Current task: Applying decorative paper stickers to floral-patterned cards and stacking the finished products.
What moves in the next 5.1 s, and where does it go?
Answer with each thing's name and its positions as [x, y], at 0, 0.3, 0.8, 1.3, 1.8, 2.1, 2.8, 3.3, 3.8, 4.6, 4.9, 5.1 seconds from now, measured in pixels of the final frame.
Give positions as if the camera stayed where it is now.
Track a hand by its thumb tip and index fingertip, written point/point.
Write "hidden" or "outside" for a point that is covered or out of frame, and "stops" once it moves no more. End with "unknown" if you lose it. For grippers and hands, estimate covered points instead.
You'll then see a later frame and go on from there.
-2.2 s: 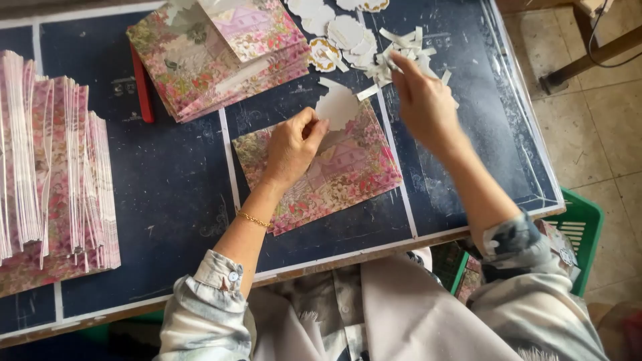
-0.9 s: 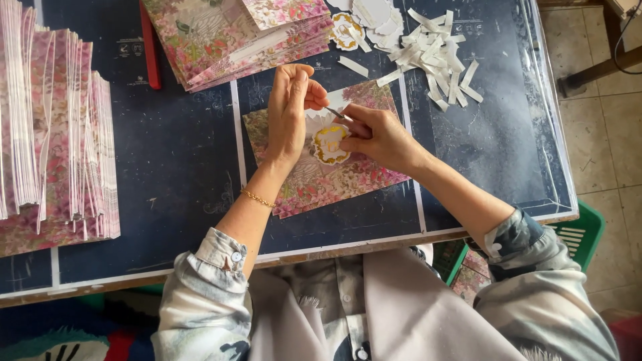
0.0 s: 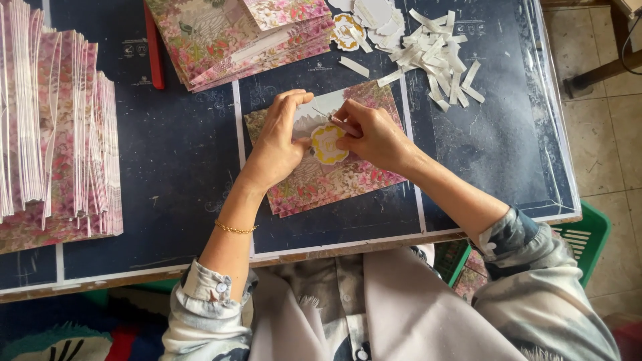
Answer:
pink craft knife: [341, 123] [333, 128] [332, 143] [361, 182] [366, 108] [347, 109] [333, 114] [333, 115] [326, 133] [336, 246] [374, 152] [354, 164]
gold-edged white sticker: [329, 143] [328, 146] [330, 144] [333, 143] [333, 143] [323, 146] [319, 147] [320, 148] [317, 149] hidden hidden hidden
floral folded card: [328, 147] [328, 147] [330, 147] [341, 159] [341, 159] [327, 148] [323, 149] [325, 150] [317, 151] hidden hidden hidden
floral folded card: [238, 25] [238, 25] [254, 22] [308, 88] [241, 42] [240, 45] [240, 45] [240, 45] [240, 45] [315, 154] stops
left hand: [307, 144]/[311, 98] [289, 111]/[303, 82] [263, 73]/[259, 23] [293, 139]/[294, 106] [311, 119]/[297, 71] [319, 150]/[310, 116] [305, 143]/[299, 115] [307, 143]/[300, 115] [288, 136]/[300, 122] [312, 195]/[335, 165] [322, 210]/[300, 144] [285, 142]/[265, 105]
right hand: [336, 150]/[336, 124] [338, 146]/[333, 127] [339, 144]/[340, 139] [374, 182]/[374, 182] [355, 124]/[371, 137] [335, 125]/[347, 136] [317, 135]/[327, 127] [319, 134]/[333, 129] [323, 135]/[329, 133] [341, 239]/[343, 229] [369, 164]/[361, 147] [353, 178]/[347, 139]

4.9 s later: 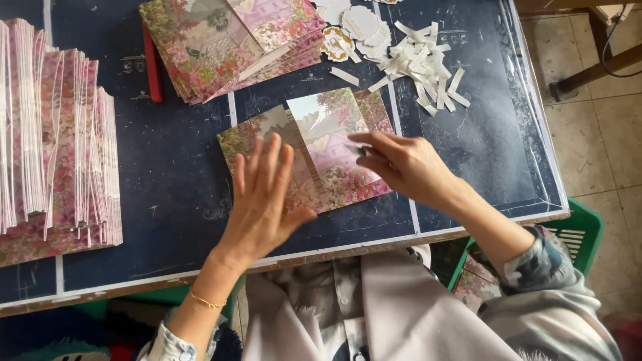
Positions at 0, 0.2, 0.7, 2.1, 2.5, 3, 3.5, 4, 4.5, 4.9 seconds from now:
pink craft knife: [363, 151] [345, 165] [383, 125] [394, 33] [342, 87] [411, 73] [331, 128] [342, 127] [342, 137] [342, 136]
gold-edged white sticker: [361, 22] [361, 22] [361, 22] [354, 64] [324, 87] [336, 97] [329, 109] [325, 154] stops
floral folded card: [303, 157] [306, 160] [319, 157] stops
left hand: [316, 209]/[292, 145] [278, 145]/[258, 110] [328, 129]/[322, 118] [328, 107]/[328, 109] [316, 109]/[316, 122] [323, 118]/[320, 131] [326, 114]/[332, 134] [295, 90]/[307, 99] stops
right hand: [359, 163]/[351, 148] [345, 179]/[338, 141] [367, 142]/[376, 136] [370, 54]/[369, 51] [344, 96]/[336, 70] [400, 82]/[407, 58] [343, 117]/[349, 125] [339, 154]/[338, 140] [337, 157]/[331, 137] [335, 158]/[331, 142]

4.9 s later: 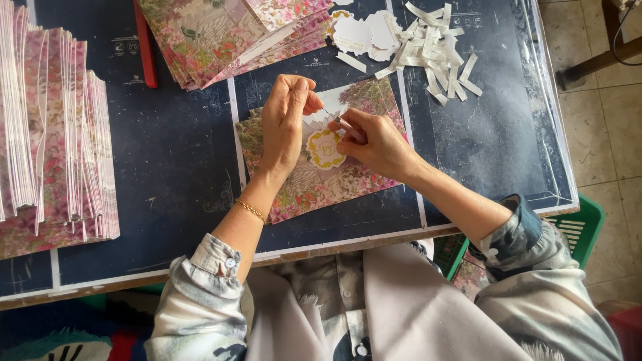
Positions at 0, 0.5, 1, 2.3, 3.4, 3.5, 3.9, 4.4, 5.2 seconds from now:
pink craft knife: [347, 128] [326, 137] [330, 161] [365, 150] [385, 34] [372, 59] [365, 78] [363, 87] [360, 98]
gold-edged white sticker: [352, 34] [352, 34] [352, 34] [352, 34] [342, 55] [336, 70] [337, 77] [342, 82] [342, 99]
floral folded card: [235, 25] [235, 25] [237, 13] [324, 143] [327, 148] stops
left hand: [301, 81]/[312, 88] [297, 79]/[308, 87] [271, 64]/outside [338, 151]/[325, 101] [339, 95]/[338, 93] [331, 93]/[327, 98] [324, 96]/[323, 110] [329, 103]/[325, 113] [315, 95]/[326, 115]
right hand: [339, 151]/[335, 134] [328, 140]/[326, 141] [327, 191]/[319, 134] [371, 162]/[362, 127] [361, 60]/[368, 62] [354, 80]/[360, 82] [370, 91]/[362, 45] [432, 55]/[433, 38] [360, 100]/[369, 107]

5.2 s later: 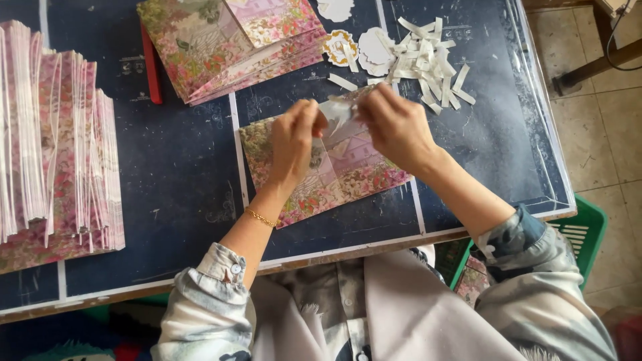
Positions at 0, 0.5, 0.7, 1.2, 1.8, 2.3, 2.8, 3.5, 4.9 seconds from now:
pink craft knife: [356, 108] [349, 129] [350, 136] [351, 128] [348, 132] [344, 131] [342, 127] [379, 127] [343, 187]
gold-edged white sticker: [339, 110] [328, 150] [329, 150] [331, 145] [331, 144] [329, 146] [329, 146] [330, 143] hidden
floral folded card: [231, 34] [231, 34] [231, 34] [231, 34] [231, 34] [231, 34] [231, 34] [231, 34] [323, 135]
left hand: [313, 107]/[324, 125] [292, 91]/[302, 93] [298, 96]/[302, 94] [299, 137]/[296, 114] [314, 141]/[298, 114] [315, 142]/[298, 115] [315, 141]/[299, 114] [285, 131]/[272, 98] [316, 165]/[329, 132]
right hand: [357, 111]/[365, 117] [344, 150]/[342, 137] [342, 154]/[340, 130] [345, 151]/[339, 126] [342, 151]/[338, 127] [340, 149]/[337, 129] [343, 149]/[344, 131] [368, 141]/[363, 136] [356, 179]/[352, 177]

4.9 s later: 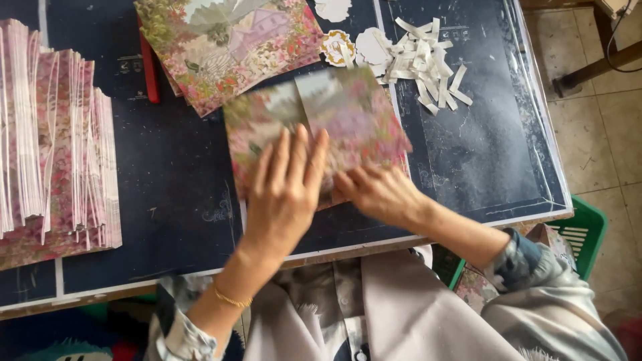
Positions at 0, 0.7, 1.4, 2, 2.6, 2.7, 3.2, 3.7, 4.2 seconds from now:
pink craft knife: [338, 189] [367, 148] [381, 25] [328, 80] [410, 47] [395, 59] [340, 105] [345, 127] [343, 135]
gold-edged white sticker: [373, 46] [373, 46] [367, 53] [313, 76] [322, 85] [320, 82] [324, 105] [324, 152] [322, 154]
floral folded card: [316, 135] [319, 151] stops
left hand: [310, 166]/[322, 133] [353, 232]/[334, 155] [317, 109]/[323, 94] [305, 89]/[309, 105] [308, 94]/[310, 113] [307, 91]/[309, 114] [300, 89]/[319, 113] [297, 84]/[308, 90] [296, 85]/[308, 89]
right hand: [351, 181]/[347, 178] [365, 166]/[360, 129] [372, 59]/[387, 30] [333, 92]/[317, 73] [415, 62]/[410, 38] [407, 59]/[405, 64] [342, 103]/[348, 109] [335, 154]/[341, 140] [337, 153]/[335, 138]

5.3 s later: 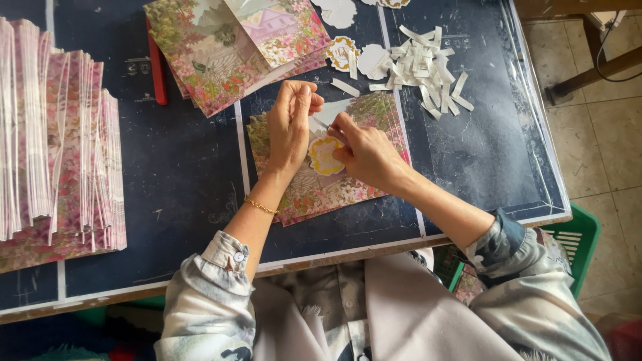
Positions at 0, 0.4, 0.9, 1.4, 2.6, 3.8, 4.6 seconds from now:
pink craft knife: [333, 131] [321, 160] [330, 175] [384, 215] [389, 90] [412, 40] [355, 84]
gold-edged white sticker: [343, 53] [343, 53] [343, 53] [343, 53] [343, 53] [378, 43] [325, 86]
floral folded card: [237, 45] [239, 37] [287, 52] [328, 154] [323, 158] [328, 160] [328, 160]
left hand: [305, 87]/[314, 92] [287, 72]/outside [273, 103]/[288, 56] [349, 212]/[337, 159] [333, 135]/[325, 124] [331, 108]/[326, 106] [310, 97]/[306, 78]
right hand: [334, 153]/[333, 134] [331, 163]/[331, 153] [334, 180]/[327, 147] [379, 218]/[379, 217] [381, 100]/[393, 102] [389, 54]/[396, 56] [359, 97]/[347, 71]

